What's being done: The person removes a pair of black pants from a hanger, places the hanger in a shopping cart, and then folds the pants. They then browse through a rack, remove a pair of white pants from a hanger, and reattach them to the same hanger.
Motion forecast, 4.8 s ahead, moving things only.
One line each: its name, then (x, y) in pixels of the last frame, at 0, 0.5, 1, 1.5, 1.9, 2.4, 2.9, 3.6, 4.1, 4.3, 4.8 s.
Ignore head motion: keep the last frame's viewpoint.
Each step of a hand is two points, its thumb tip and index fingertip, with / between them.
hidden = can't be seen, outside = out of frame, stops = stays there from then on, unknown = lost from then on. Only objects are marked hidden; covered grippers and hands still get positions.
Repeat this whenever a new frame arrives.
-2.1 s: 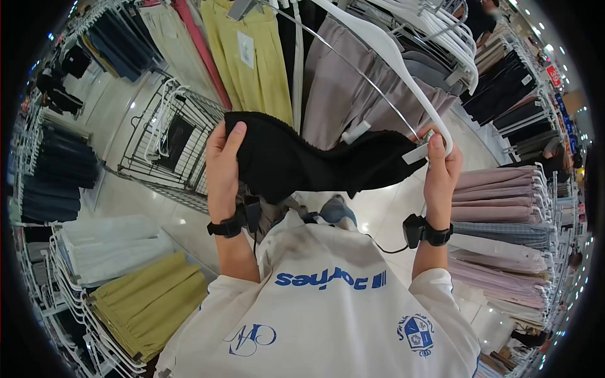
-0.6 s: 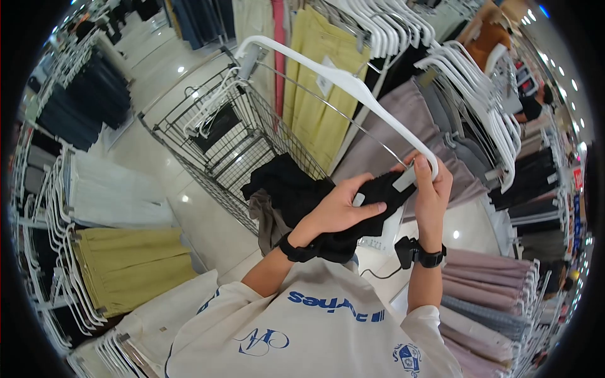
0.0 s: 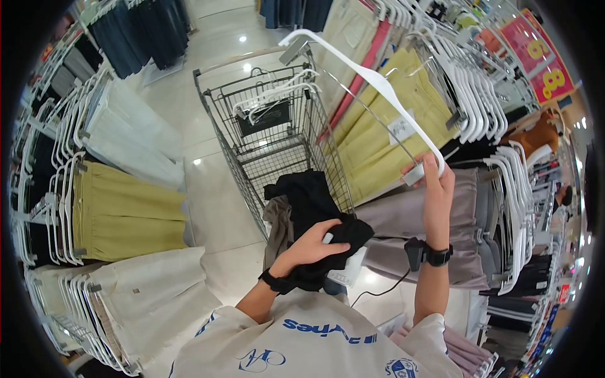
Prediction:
black pants: (331, 249) (276, 250) (257, 262) (250, 266) (251, 268) (262, 248) (319, 228) (394, 273) (404, 286) (408, 285) (402, 271)
white clip hanger: (375, 83) (284, 93) (263, 86) (264, 85) (268, 89) (278, 91) stops
left hand: (350, 252)/(348, 234) (281, 240)/(275, 226) (260, 254)/(256, 244) (254, 255)/(251, 245) (254, 256)/(249, 246) (269, 237)/(262, 219) (343, 224)/(335, 186) (403, 236)/(421, 210) (376, 270)/(393, 257) (371, 271)/(386, 256) (368, 234)/(384, 236)
right hand: (431, 154)/(417, 161) (309, 87)/(315, 98) (274, 68)/(286, 79) (278, 62)/(285, 71) (282, 74)/(290, 83) (294, 127)/(301, 125) (320, 260)/(317, 249) (382, 325)/(371, 308) (418, 328)/(411, 314) (461, 307)/(448, 289) (442, 300)/(435, 285)

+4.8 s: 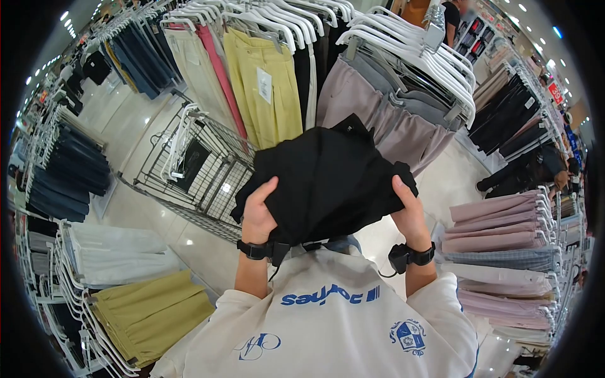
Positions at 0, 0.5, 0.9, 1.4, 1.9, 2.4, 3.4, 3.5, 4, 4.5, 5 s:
black pants: (326, 184) (345, 188) (369, 187) (374, 195) (349, 188) (371, 108) (309, 148) (313, 141) (327, 120) (282, 135) (269, 156)
left hand: (269, 180)/(287, 171) (231, 197)/(253, 176) (305, 219)/(327, 186) (299, 180)/(310, 171) (253, 152)/(261, 144) (360, 193)/(340, 134) (255, 145)/(269, 126) (253, 141)/(262, 120) (209, 105)/(245, 78) (152, 74)/(192, 56) (151, 79)/(182, 65)
right hand: (396, 178)/(379, 171) (436, 195)/(419, 174) (410, 222)/(395, 187) (448, 198)/(434, 180) (452, 184)/(438, 164) (346, 131)/(347, 147) (382, 165)/(379, 156) (371, 172)/(373, 159) (317, 204)/(319, 188) (357, 230)/(343, 217) (347, 243)/(340, 234)

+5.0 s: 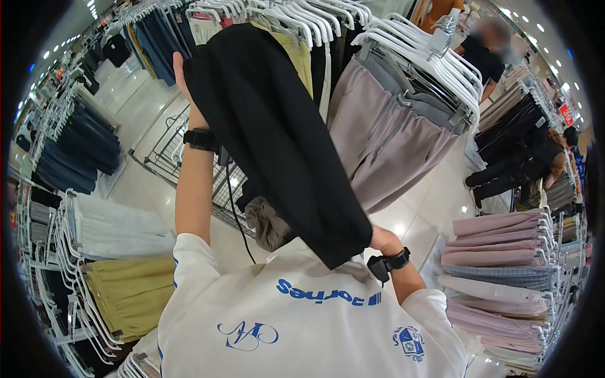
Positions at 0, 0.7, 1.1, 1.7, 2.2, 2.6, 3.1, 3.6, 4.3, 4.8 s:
black pants: (279, 142) (273, 192) (281, 208) (275, 196) (278, 195) (280, 205) stops
metal shopping cart: (175, 159) (175, 159) (175, 159) (175, 159) (175, 159) (175, 159) (175, 159) (175, 159) (283, 172) (291, 184)
left hand: (177, 57)/(208, 47) (196, 154)/(211, 146) (246, 195)/(259, 190) (247, 189)/(259, 183) (269, 201)/(269, 203) (296, 194)/(291, 191) (315, 208)/(300, 199) (321, 213)/(300, 201) (333, 226)/(310, 217) (355, 222)/(345, 219)
right hand: (345, 233)/(340, 225) (323, 213)/(305, 202) (290, 208)/(283, 212) (313, 190)/(301, 194) (402, 177)/(390, 173) (461, 158)/(456, 148) (451, 166)/(447, 155) (462, 181)/(458, 172) (464, 174)/(460, 162) (461, 165)/(460, 145)

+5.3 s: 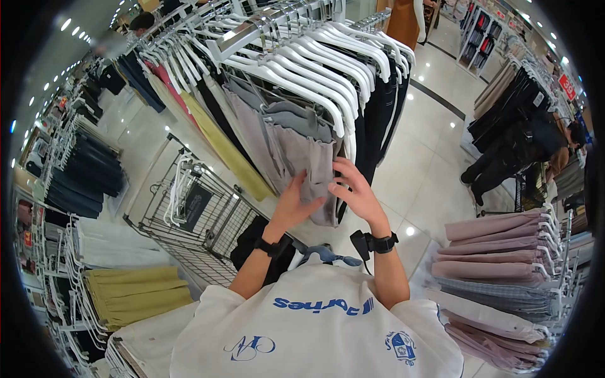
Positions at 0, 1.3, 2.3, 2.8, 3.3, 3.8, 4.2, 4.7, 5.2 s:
mauve pants with gray waistband: (298, 170) (266, 179) (238, 175) (245, 167) (247, 166) (246, 165) (250, 165) (247, 166) (258, 157)
taupe brown pants: hidden (303, 137) (258, 182) (256, 173) (253, 155) (253, 152) (256, 152) (253, 151) (267, 156)
navy pants: hidden hidden (294, 135) (292, 146) (269, 174) stops
white pants: hidden hidden (310, 107) (310, 107) (310, 107) (298, 123) (295, 129) (298, 133) (280, 137)
left hand: (318, 196)/(312, 180) (252, 179)/(254, 182) (233, 182)/(234, 169) (247, 171)/(245, 167) (251, 168)/(251, 161) (251, 168)/(249, 162) (255, 169)/(252, 162) (251, 168)/(250, 161) (277, 174)/(275, 162)
right hand: (332, 187)/(332, 165) (330, 174)/(324, 172) (302, 139)/(315, 148) (283, 149)/(303, 159) (283, 145)/(282, 141) (321, 130)/(323, 136) (308, 141)/(307, 145) (320, 136)/(317, 142) (272, 159)/(270, 154)

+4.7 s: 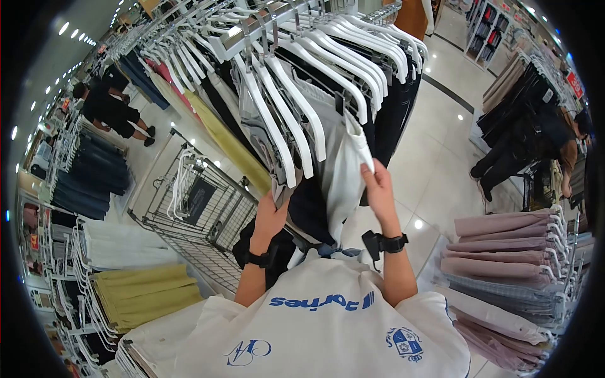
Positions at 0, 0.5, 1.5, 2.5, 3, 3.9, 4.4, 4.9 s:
metal shopping cart: (211, 219) (211, 219) (211, 219) (211, 219) (211, 219) (186, 220) (187, 220) (185, 213)
mauve pants with gray waistband: (277, 187) (289, 179) (272, 168) (281, 171) (309, 161) (338, 150) stops
taupe brown pants: (290, 180) (307, 187) hidden hidden hidden hidden hidden hidden
white pants: (343, 165) (324, 170) (320, 157) hidden hidden hidden hidden hidden
left hand: (288, 196)/(284, 188) (318, 204)/(314, 190) (291, 188)/(287, 181) (310, 197)/(304, 189) (335, 199)/(327, 181) (213, 269)/(207, 270) (228, 283)/(219, 284) (218, 274)/(209, 276)
right hand: (362, 165)/(358, 171) (315, 192)/(311, 185) (330, 176)/(325, 168) (327, 198)/(322, 186) (343, 217)/(337, 214) (260, 232)/(265, 225) (268, 231)/(271, 221) (260, 227)/(264, 216)

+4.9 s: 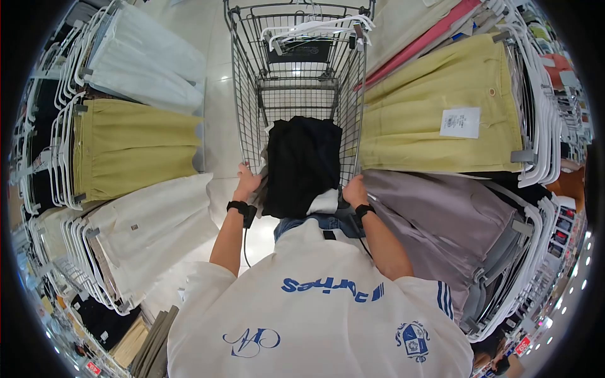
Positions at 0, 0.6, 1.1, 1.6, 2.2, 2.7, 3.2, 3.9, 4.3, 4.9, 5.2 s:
black pants: (299, 167) (315, 155) (309, 141) (292, 123) (287, 184) (299, 121) (301, 51) (284, 115) stops
white clip hanger: (317, 26) (317, 26) (317, 26) (317, 26) (317, 26) (317, 26) (317, 26) (317, 26) outside (336, 1) outside
metal shopping cart: (302, 94) (317, 81) (317, 68) (318, 60) (321, 49) stops
left hand: (259, 176)/(243, 163) (309, 164)/(299, 163) (307, 142)/(310, 137) (280, 100)/(289, 91) (235, 116)/(244, 124) (229, 119)/(242, 116) (255, 83)/(260, 73) (280, 75)/(279, 70) (294, 63)/(289, 58) (299, 71)/(293, 68) (294, 71)/(288, 71)
right hand: (347, 186)/(359, 180) (369, 163)/(378, 155) (366, 139)/(372, 131) (356, 127)/(360, 124) (293, 108)/(286, 122) (343, 20)/(338, 19) outside (293, 14)/(296, 16) outside outside outside

